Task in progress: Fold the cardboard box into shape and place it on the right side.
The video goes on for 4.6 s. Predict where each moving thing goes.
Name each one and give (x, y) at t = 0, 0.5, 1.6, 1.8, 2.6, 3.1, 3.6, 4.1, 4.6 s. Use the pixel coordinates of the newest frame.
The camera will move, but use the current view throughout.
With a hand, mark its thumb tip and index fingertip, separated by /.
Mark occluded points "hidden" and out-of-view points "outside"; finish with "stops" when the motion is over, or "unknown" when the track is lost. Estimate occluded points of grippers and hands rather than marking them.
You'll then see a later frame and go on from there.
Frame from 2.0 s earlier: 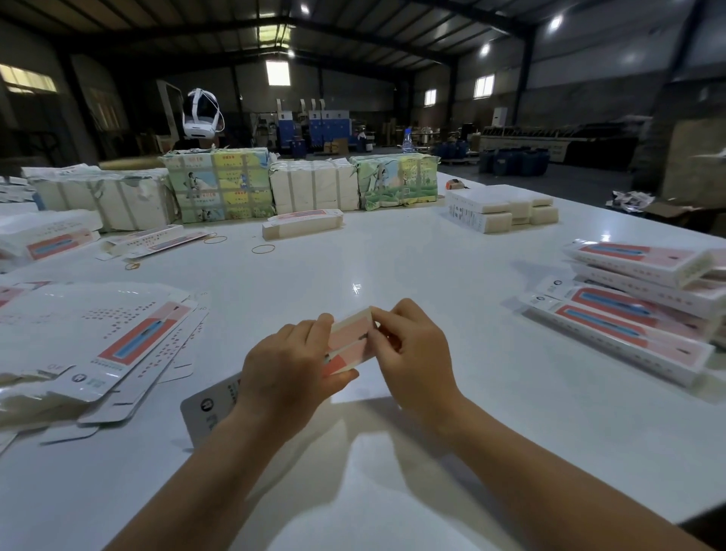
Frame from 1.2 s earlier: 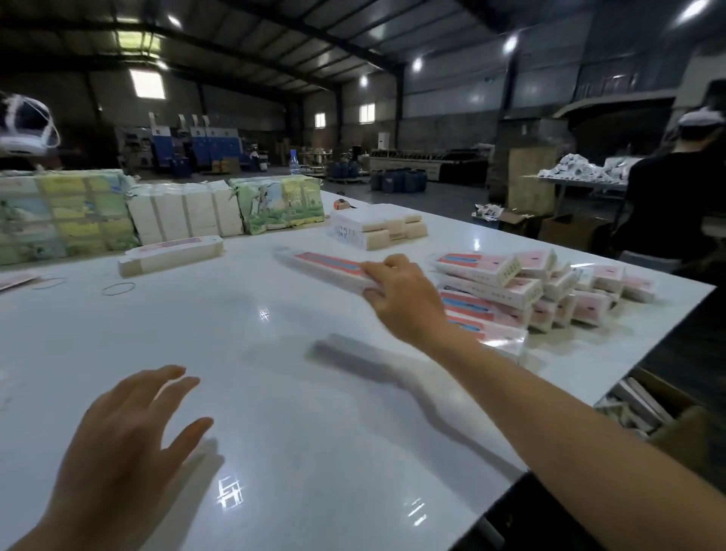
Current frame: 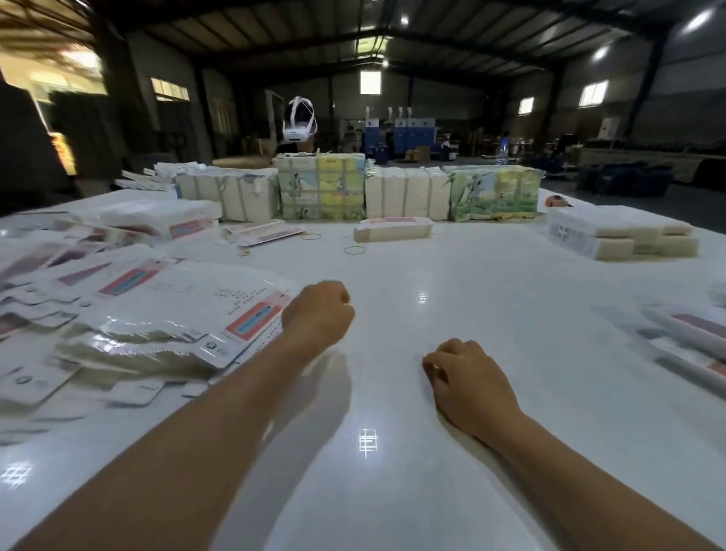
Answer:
white and pink cardboard box: (244, 324) (245, 322) (377, 364) (376, 367) (385, 352) (384, 350) (385, 357) (388, 357) (372, 361)
left hand: (341, 304)/(347, 297) (262, 322)/(221, 299) (436, 382)/(405, 320) (433, 397)/(412, 316) (412, 382)/(389, 324) (419, 372)/(389, 325) (425, 381)/(395, 331) (430, 376)/(400, 333) (422, 368)/(393, 325)
right hand: (433, 362)/(422, 362) (430, 357)/(421, 361) (452, 347)/(446, 346) (445, 351)/(434, 337) (471, 331)/(461, 325) (455, 331)/(444, 312) (459, 328)/(444, 309) (448, 334)/(474, 303) (450, 320)/(436, 323)

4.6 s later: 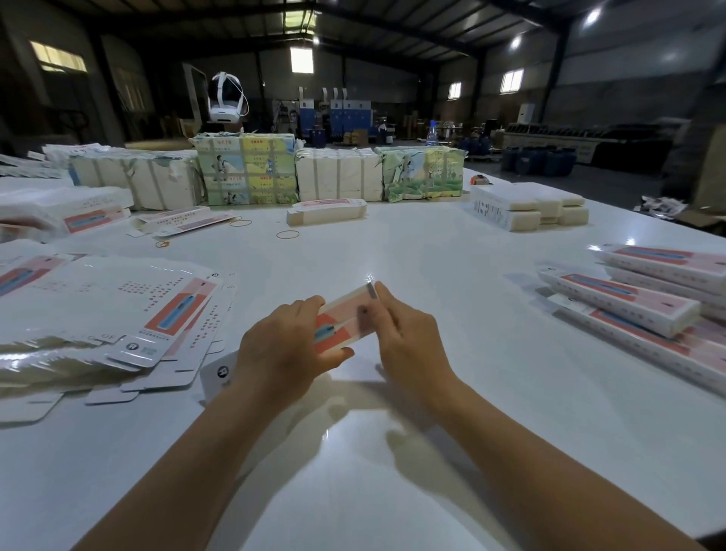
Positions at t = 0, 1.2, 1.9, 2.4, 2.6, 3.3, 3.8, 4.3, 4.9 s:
white and pink cardboard box: (301, 341) (301, 342) (301, 337) (312, 338) (449, 245) (631, 281) stops
white and pink cardboard box: (168, 317) (168, 317) (168, 317) (168, 317) (168, 317) (168, 317) (168, 317) (161, 313) (288, 307)
left hand: (351, 343)/(320, 304) (335, 376)/(311, 317) (350, 336)/(318, 295) (328, 363)/(321, 310) (320, 331)/(313, 300) (337, 359)/(340, 355) (337, 348)/(340, 347) (189, 321)/(126, 297) (283, 280)/(294, 276)
right hand: (372, 292)/(362, 298) (385, 298)/(373, 306) (384, 300)/(379, 311) (355, 354)/(345, 300) (445, 267)/(449, 236) (585, 259)/(584, 239) (372, 343)/(366, 343) (366, 342)/(358, 339) (390, 302)/(376, 321)

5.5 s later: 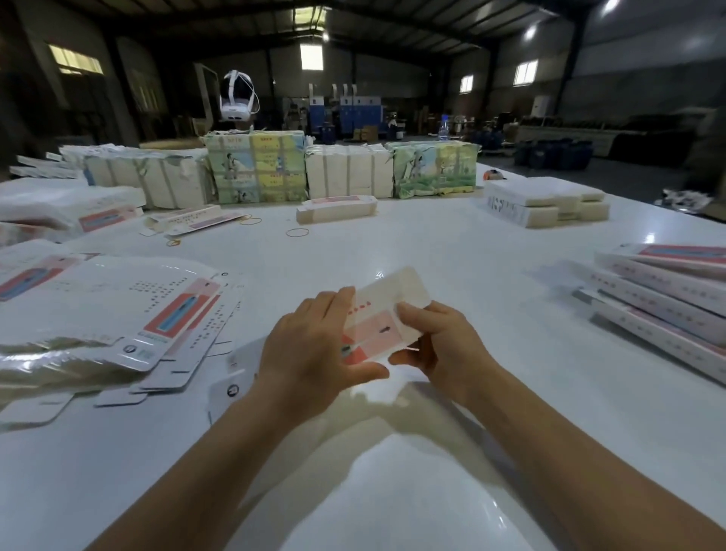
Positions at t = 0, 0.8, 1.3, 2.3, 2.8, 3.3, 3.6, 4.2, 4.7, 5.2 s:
white and pink cardboard box: (323, 347) (323, 340) (310, 323) (313, 353) (321, 353) (299, 350) (305, 345) (305, 345) (308, 354) (308, 357)
left hand: (388, 370)/(351, 286) (364, 376)/(340, 295) (351, 345)/(315, 289) (370, 364)/(341, 311) (375, 361)/(344, 312) (364, 353)/(333, 300) (361, 364)/(335, 304) (357, 370)/(333, 310) (358, 375)/(334, 314) (372, 354)/(339, 298)
right hand: (391, 309)/(381, 309) (404, 312)/(393, 313) (431, 294)/(420, 299) (396, 325)/(376, 304) (381, 328)/(386, 303) (383, 304)/(366, 316) (388, 307)/(378, 297) (398, 311)/(386, 299) (398, 312)/(384, 308) (396, 310)/(384, 302)

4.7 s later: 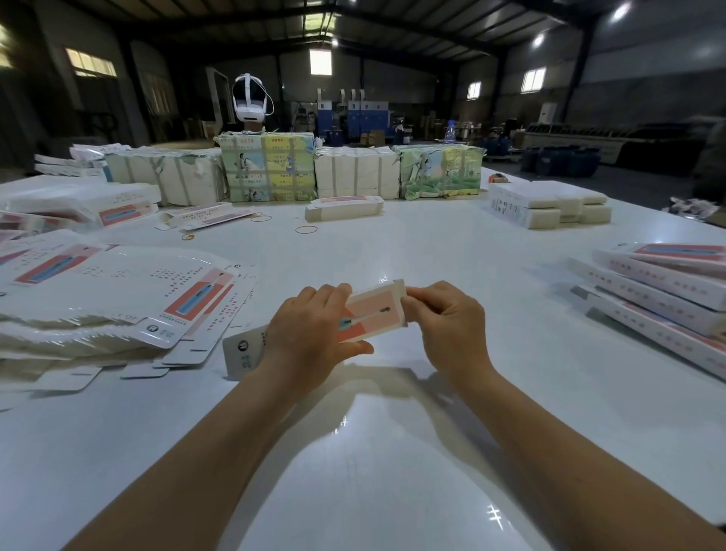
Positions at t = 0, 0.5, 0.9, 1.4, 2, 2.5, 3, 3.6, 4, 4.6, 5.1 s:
white and pink cardboard box: (320, 329) (320, 331) (324, 335) (648, 200) (673, 258) stops
white and pink cardboard box: (186, 302) (186, 302) (186, 302) (186, 302) (186, 302) (186, 302) (192, 302) (242, 288) (346, 338) (325, 335) (327, 331)
left hand: (364, 357)/(342, 300) (377, 337)/(347, 285) (361, 366)/(345, 314) (352, 348)/(338, 338) (358, 340)/(354, 327) (251, 287)/(242, 277) (205, 308)/(158, 281) (237, 250)/(240, 238) (345, 302)/(354, 299) (383, 363)/(358, 283) (373, 364)/(351, 298)
right hand: (403, 298)/(390, 292) (401, 295)/(390, 288) (373, 355)/(359, 287) (661, 223)/(668, 201) (472, 277)/(461, 256) (380, 333)/(372, 337) (378, 333)/(368, 329) (376, 332)/(368, 331) (411, 295)/(404, 311) (396, 312)/(383, 302) (407, 322)/(389, 316)

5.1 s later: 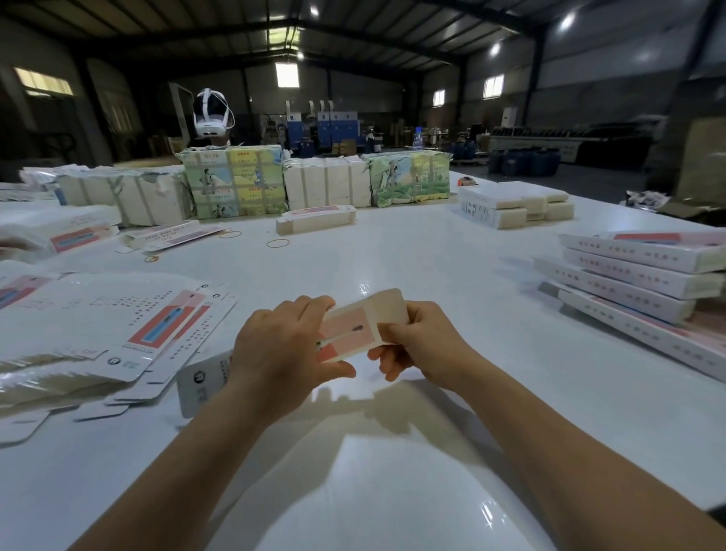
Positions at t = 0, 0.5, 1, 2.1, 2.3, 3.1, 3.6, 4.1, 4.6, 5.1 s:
white and pink cardboard box: (301, 349) (298, 324) (301, 342) (294, 355) (288, 353) (287, 346) (288, 354) (289, 355) (285, 348) (506, 200)
left hand: (349, 380)/(323, 312) (334, 343)/(304, 304) (341, 363)/(315, 313) (357, 364)/(322, 311) (352, 355)/(314, 301) (333, 374)/(303, 314) (336, 390)/(306, 328) (351, 375)/(315, 318) (344, 360)/(313, 311) (341, 364)/(322, 336)
right hand: (381, 333)/(363, 328) (406, 291)/(401, 289) (377, 312)/(371, 275) (364, 318)/(358, 298) (373, 294)/(352, 318) (383, 306)/(366, 299) (383, 311)/(376, 333) (373, 311)/(364, 312) (349, 348)/(351, 271) (512, 225)/(521, 203)

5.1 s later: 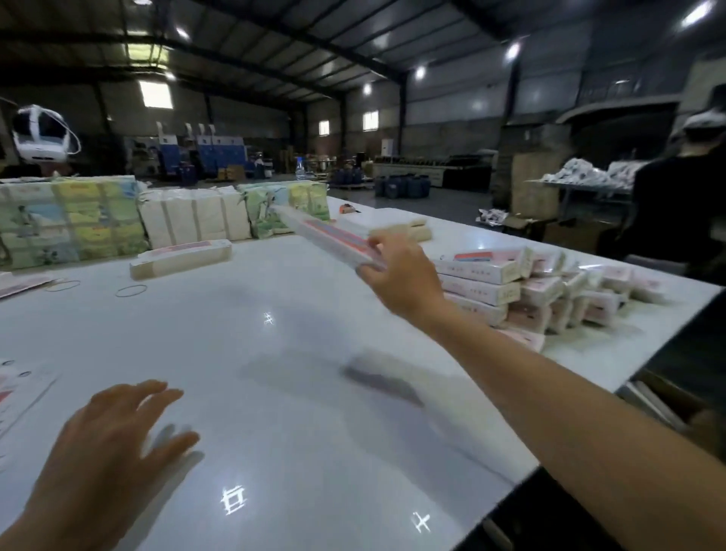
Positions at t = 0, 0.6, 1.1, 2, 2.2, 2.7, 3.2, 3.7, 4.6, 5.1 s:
white and pink cardboard box: (338, 242) (430, 272) stops
white and pink cardboard box: outside outside outside outside (67, 386) (182, 419) (166, 397) (164, 407) (140, 406) (140, 410)
left hand: (194, 432)/(176, 401) (207, 425)/(194, 413) (170, 423)/(175, 427) outside (30, 362)/(43, 340) (177, 389)/(172, 372) (225, 412)/(179, 330) (220, 435)/(182, 352) (214, 410)/(153, 339) (198, 411)/(157, 363)
right hand: (360, 259)/(367, 238) (419, 249)/(415, 227) (213, 405)/(205, 409) (199, 409)/(191, 409) (204, 403)/(192, 399) (251, 349)/(256, 364) (228, 351)/(206, 359) (228, 378)/(218, 381) (227, 364)/(201, 365) (209, 378)/(204, 383)

